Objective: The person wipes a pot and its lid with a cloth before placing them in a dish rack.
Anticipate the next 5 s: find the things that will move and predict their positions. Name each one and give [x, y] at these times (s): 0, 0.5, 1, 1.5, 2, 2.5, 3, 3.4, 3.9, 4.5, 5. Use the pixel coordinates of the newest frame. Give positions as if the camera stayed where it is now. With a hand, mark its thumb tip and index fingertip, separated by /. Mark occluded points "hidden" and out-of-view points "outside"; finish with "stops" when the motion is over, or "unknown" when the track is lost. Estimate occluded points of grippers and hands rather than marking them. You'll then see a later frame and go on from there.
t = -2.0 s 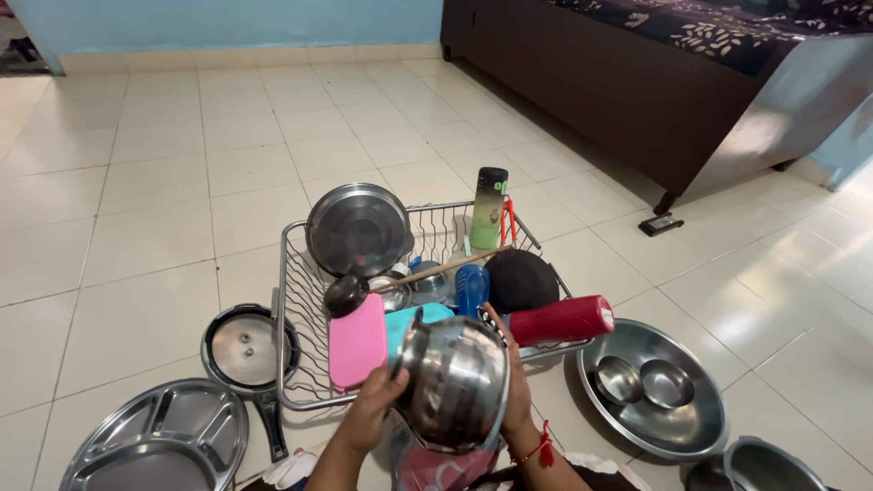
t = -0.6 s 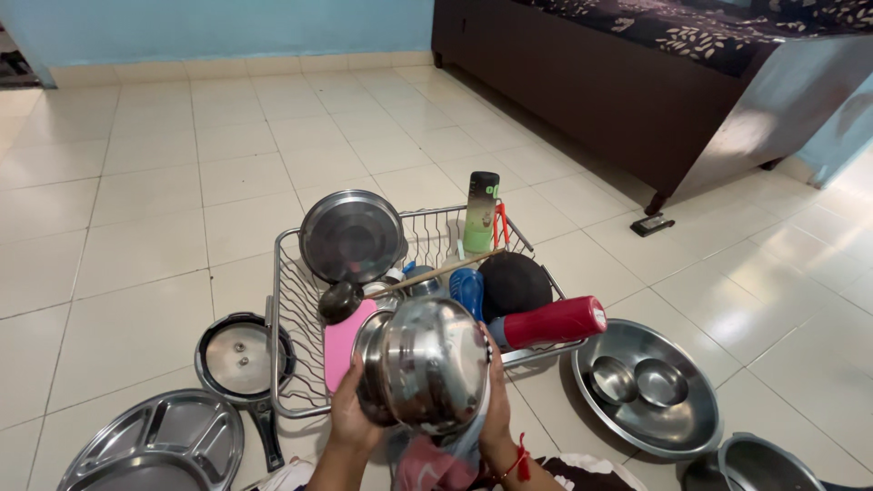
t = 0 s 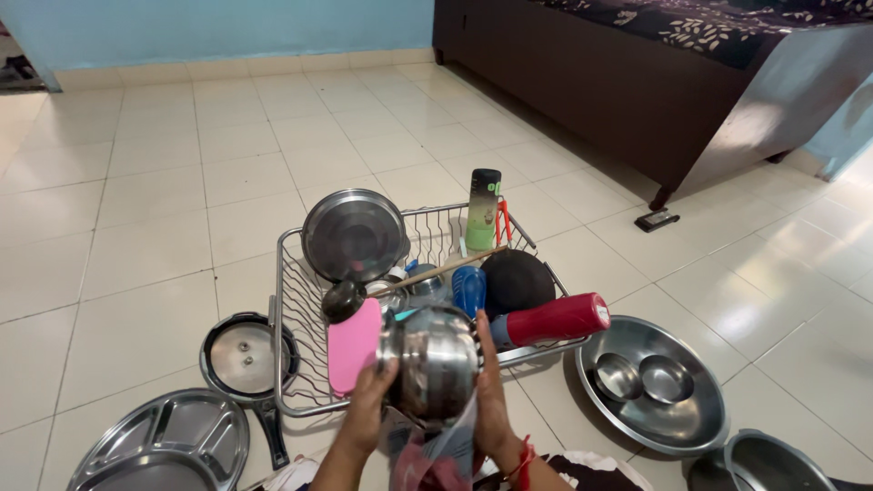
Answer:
round steel pot: [428, 364] [426, 359] [431, 364] [462, 439] [455, 449] [449, 447] [471, 439] [464, 422] [444, 452] [470, 427] [447, 445]
pink and grey patterned cloth: [434, 453] [444, 455] [452, 444] [441, 379] [436, 399] [433, 405] [480, 374] [391, 478] [445, 404] [459, 394] [470, 386]
left hand: [387, 363]/[404, 357] [355, 360]/[387, 344] [360, 350]/[398, 336] [400, 358]/[454, 413] [411, 365]/[438, 405] [402, 370]/[440, 380] [385, 397]/[443, 424] [347, 396]/[430, 400] [436, 398]/[427, 424] [335, 403]/[419, 389] [397, 373]/[419, 397]
right hand: [480, 375]/[480, 320] [488, 345]/[461, 337] [528, 320]/[511, 311] [480, 349]/[453, 345] [450, 395]/[434, 347] [438, 417]/[418, 394] [472, 386]/[461, 385] [447, 393]/[434, 400] [440, 416]/[443, 400] [466, 406]/[461, 420] [456, 394]/[462, 399]

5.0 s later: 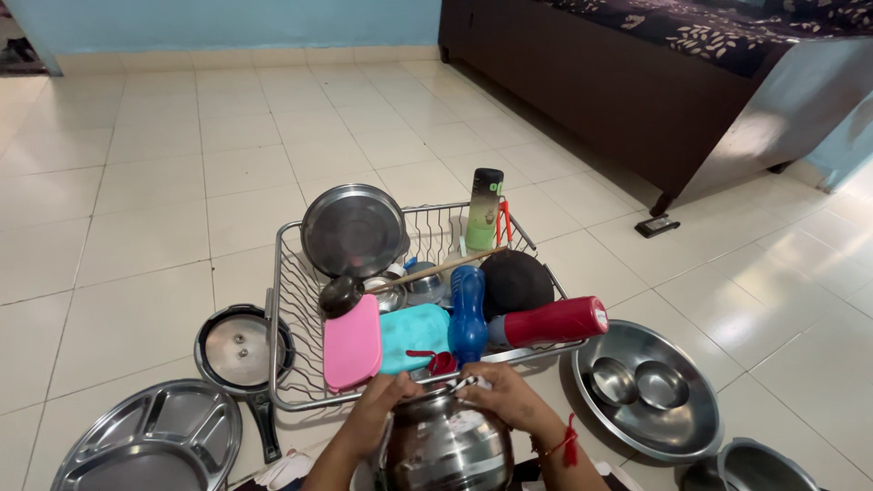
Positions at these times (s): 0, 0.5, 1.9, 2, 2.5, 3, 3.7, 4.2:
round steel pot: [446, 442] [450, 445] [398, 348] [400, 346] [401, 343] [415, 341] [425, 348] [438, 355]
pink and grey patterned cloth: [471, 385] [473, 385] [413, 447] [413, 444] [408, 444] [422, 445] [432, 445] [427, 470]
left hand: [398, 369]/[418, 393] [397, 390]/[427, 413] [342, 326]/[353, 301] [342, 326]/[350, 302] [348, 321]/[353, 302] [406, 369]/[401, 327] [423, 397]/[434, 346] [443, 423]/[470, 372]
right hand: [456, 392]/[461, 396] [461, 398]/[462, 396] [448, 387]/[443, 370] [446, 392]/[436, 372] [435, 404]/[423, 380] [460, 415]/[420, 385] [431, 387]/[425, 372] [420, 414]/[411, 378]

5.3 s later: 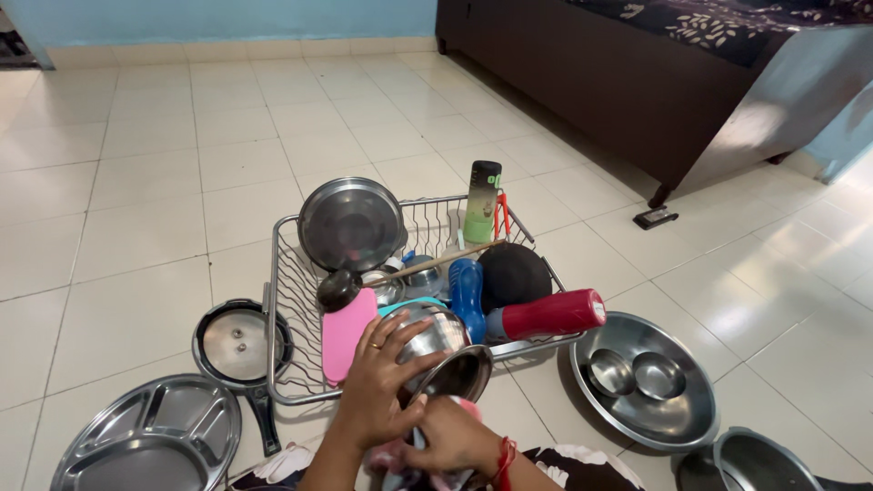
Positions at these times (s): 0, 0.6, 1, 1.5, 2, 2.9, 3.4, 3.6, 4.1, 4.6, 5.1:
round steel pot: [436, 355] [448, 340] [440, 337] [449, 338] [449, 339] [453, 343] stops
pink and grey patterned cloth: [409, 461] [425, 443] [414, 440] [425, 441] [428, 441] [430, 438] [431, 437] [432, 437] [432, 437] [434, 437] [440, 437]
left hand: [423, 403]/[444, 352] [444, 379]/[403, 309] [424, 362]/[395, 307] [432, 371]/[407, 317] [431, 371]/[409, 316] [421, 359]/[413, 318] stops
right hand: [411, 445]/[393, 419] [443, 398]/[425, 367] [426, 416]/[433, 405] [432, 395]/[419, 362] [440, 404]/[420, 377] [443, 384]/[439, 388] [447, 387]/[453, 387] [447, 383]/[445, 394] [447, 401]/[445, 397] [439, 377]/[434, 372] [429, 378]/[427, 363]

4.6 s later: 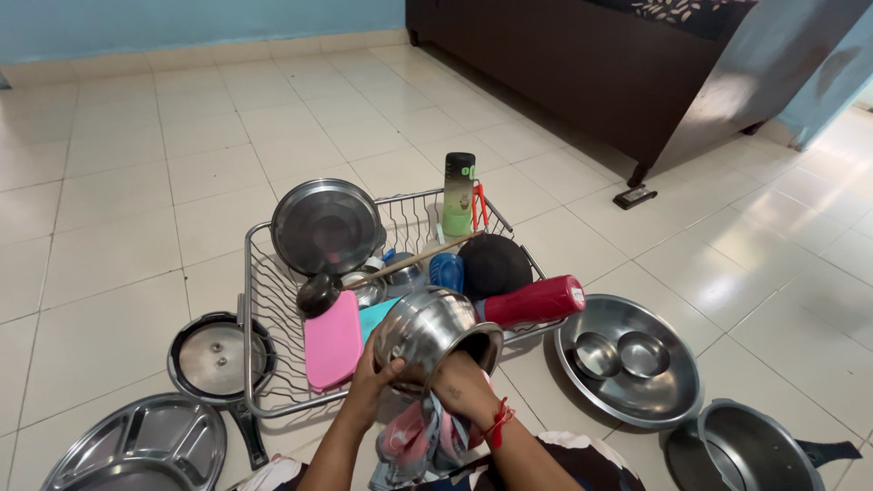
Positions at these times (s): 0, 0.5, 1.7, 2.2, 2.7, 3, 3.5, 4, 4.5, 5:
round steel pot: [435, 340] [436, 340] [430, 331] [425, 330] [428, 329] [427, 327] [422, 323] [415, 332] [400, 332] [378, 338]
pink and grey patterned cloth: [420, 436] [424, 436] [416, 438] [411, 442] [411, 446] [411, 444] [404, 443] [417, 435] [421, 419] [437, 396]
left hand: [402, 361]/[392, 318] [404, 361]/[393, 317] [404, 357]/[385, 318] [386, 349]/[386, 321] [379, 338]/[388, 319] [400, 349]/[381, 316] [379, 338]/[382, 323] [369, 335]/[343, 300] [393, 376]/[382, 338] [391, 364]/[390, 358]
right hand: [422, 375]/[417, 371] [410, 377]/[409, 363] [404, 374]/[401, 355] [408, 396]/[405, 373] [397, 389]/[389, 355] [395, 389]/[389, 370] [410, 391]/[419, 375] [413, 376]/[420, 342] [414, 387]/[420, 328] [485, 323]/[472, 302]

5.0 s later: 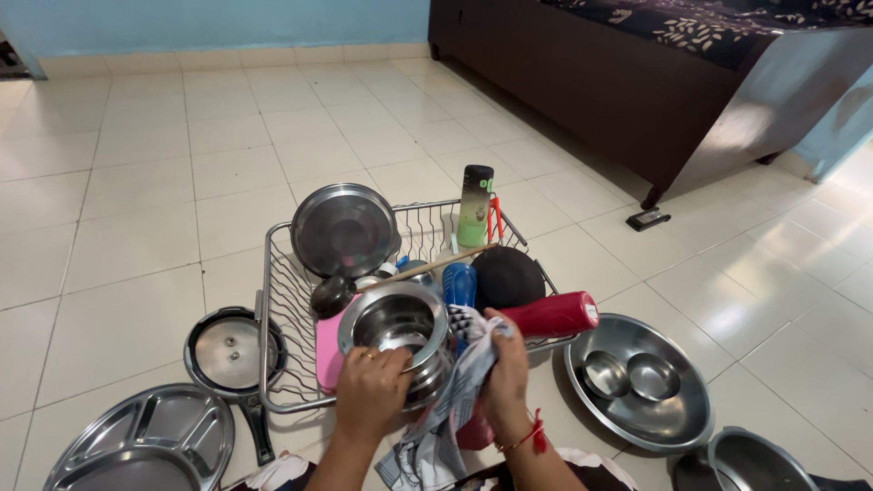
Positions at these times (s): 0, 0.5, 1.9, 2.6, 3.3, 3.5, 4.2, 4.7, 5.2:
round steel pot: [396, 341] [383, 340] [407, 340] [399, 335] [408, 340] [404, 339] [420, 347] [408, 335] [420, 351]
pink and grey patterned cloth: [450, 402] [426, 402] [437, 416] [405, 443] [432, 410] [443, 416] [451, 422] [422, 423] [426, 434]
left hand: [408, 367]/[406, 361] [415, 363]/[405, 347] [429, 370]/[420, 368] [384, 339]/[397, 342] [417, 356]/[420, 353] [386, 343]/[403, 340] [415, 360]/[423, 364] [362, 337]/[394, 337] [368, 345]/[396, 343]
right hand: [501, 333]/[489, 311] [443, 389]/[433, 349] [452, 345]/[447, 316] [396, 392]/[399, 350] [446, 359]/[452, 331] [396, 407]/[396, 363] [490, 325]/[471, 307] [465, 352]/[437, 342] [479, 344]/[473, 305]

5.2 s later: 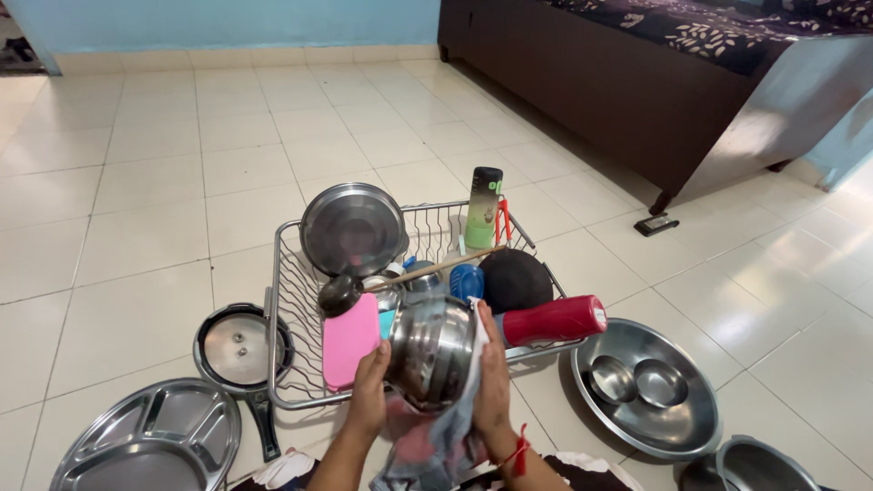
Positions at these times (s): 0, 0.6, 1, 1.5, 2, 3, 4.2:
round steel pot: [431, 351] [422, 348] [443, 376] [450, 379] [443, 411] [450, 409] [467, 411]
pink and grey patterned cloth: [436, 434] [430, 428] [458, 444] [462, 459] [482, 466] [492, 444] hidden
left hand: [379, 343]/[406, 342] [358, 340]/[386, 335] [401, 356]/[424, 376] [381, 368]/[407, 351] [425, 376]/[423, 393] [430, 371]/[429, 391] [334, 376]/[407, 376]
right hand: [491, 345]/[485, 307] [457, 379]/[466, 332] [486, 342]/[466, 323] [482, 353]/[466, 350] [476, 351]/[457, 359] [473, 367]/[474, 344] [479, 382]/[464, 376]

